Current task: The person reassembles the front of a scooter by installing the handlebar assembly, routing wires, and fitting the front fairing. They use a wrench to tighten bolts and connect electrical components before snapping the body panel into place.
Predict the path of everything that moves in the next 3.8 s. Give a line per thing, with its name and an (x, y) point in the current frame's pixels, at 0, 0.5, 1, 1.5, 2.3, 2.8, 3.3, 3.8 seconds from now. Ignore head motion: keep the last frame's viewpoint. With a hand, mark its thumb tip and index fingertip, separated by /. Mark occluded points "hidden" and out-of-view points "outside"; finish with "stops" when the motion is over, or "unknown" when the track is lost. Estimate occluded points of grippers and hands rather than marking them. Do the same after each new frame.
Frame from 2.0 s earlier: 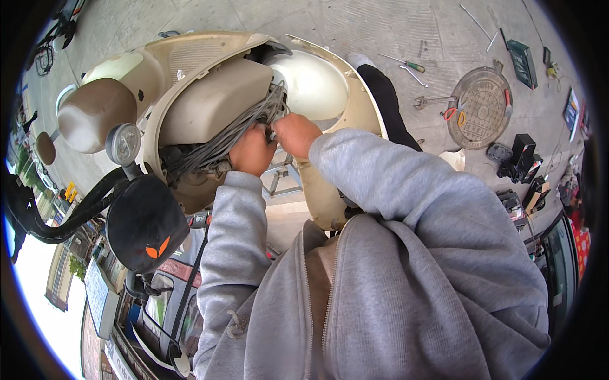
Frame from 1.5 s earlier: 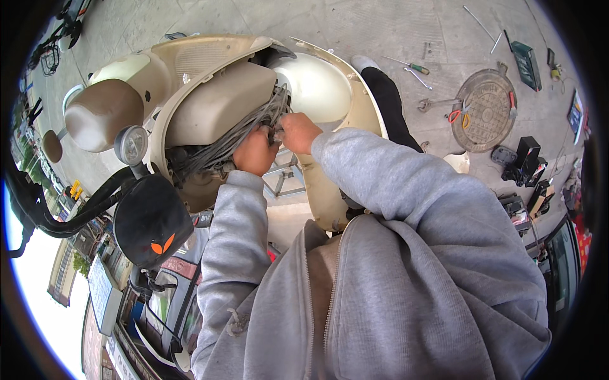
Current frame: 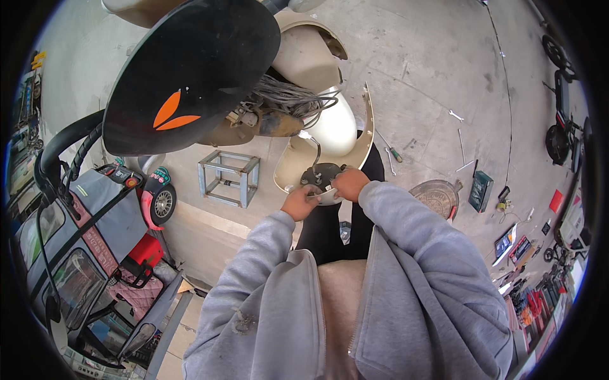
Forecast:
cream scooter front fairing with headlight: (322, 174) (332, 173) (337, 187) (269, 185) (287, 93) (293, 99) (266, 95) (279, 86)
left hand: (317, 199)/(316, 195) (283, 180)/(277, 168) (260, 193)/(285, 206) (170, 215)/(198, 211) (141, 193)/(143, 164) (232, 206)/(206, 178) (220, 172)/(211, 149) (212, 160)/(203, 136)
right hand: (337, 200)/(340, 189) (344, 173)/(355, 161) (356, 184)/(367, 167) (370, 115)/(374, 98) (336, 115)/(341, 65) (337, 108)/(336, 61) (345, 69)/(335, 53) (345, 98)/(349, 65)

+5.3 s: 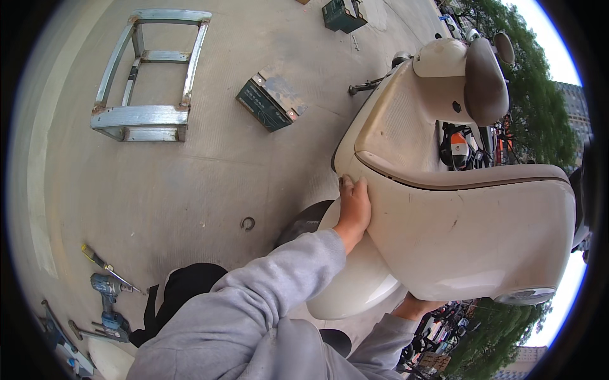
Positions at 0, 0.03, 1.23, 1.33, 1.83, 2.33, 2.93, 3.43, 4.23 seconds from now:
cream scooter front fairing with headlight: (466, 237) (466, 237) (464, 183) (479, 201) (491, 236) (469, 215) (465, 227) (465, 223) (494, 228)
left hand: (359, 180)/(348, 176) (359, 178)/(348, 175) (419, 184)/(421, 151) (411, 159)/(415, 145) (440, 285)/(471, 228) (445, 284)/(475, 249) (417, 243)/(436, 202) (450, 252)/(458, 204) (466, 257)/(490, 208)
right hand: (447, 280)/(452, 270) (443, 278)/(452, 269) (412, 295)/(444, 296) (419, 277)/(452, 277) (437, 281)/(470, 285) (389, 270)/(390, 256) (396, 266)/(410, 245) (392, 254)/(415, 240) (444, 291)/(463, 270)

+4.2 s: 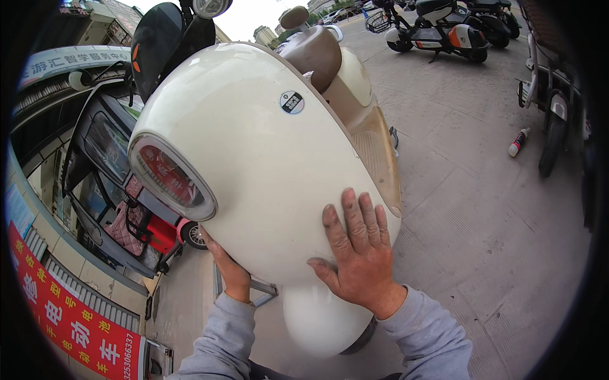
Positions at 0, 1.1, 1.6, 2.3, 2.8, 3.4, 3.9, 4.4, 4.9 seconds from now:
cream scooter front fairing with headlight: (262, 166) (218, 177) (255, 176) (261, 199) (310, 179) (300, 190) (292, 189) (283, 191) (281, 192)
left hand: (217, 241)/(204, 220) (187, 203)/(170, 168) (195, 126)/(220, 122) (244, 235)/(252, 218) (293, 239)/(311, 231) (314, 244)/(333, 244) (306, 246)/(317, 242) (299, 244)/(314, 240) (310, 238)/(321, 235)
right hand: (312, 261)/(337, 203) (269, 204)/(309, 120) (274, 198)/(319, 120) (293, 159)/(336, 98) (404, 119)/(416, 118) (244, 144)/(349, 70) (231, 131)/(337, 49) (221, 159)/(320, 76) (213, 168)/(306, 84)

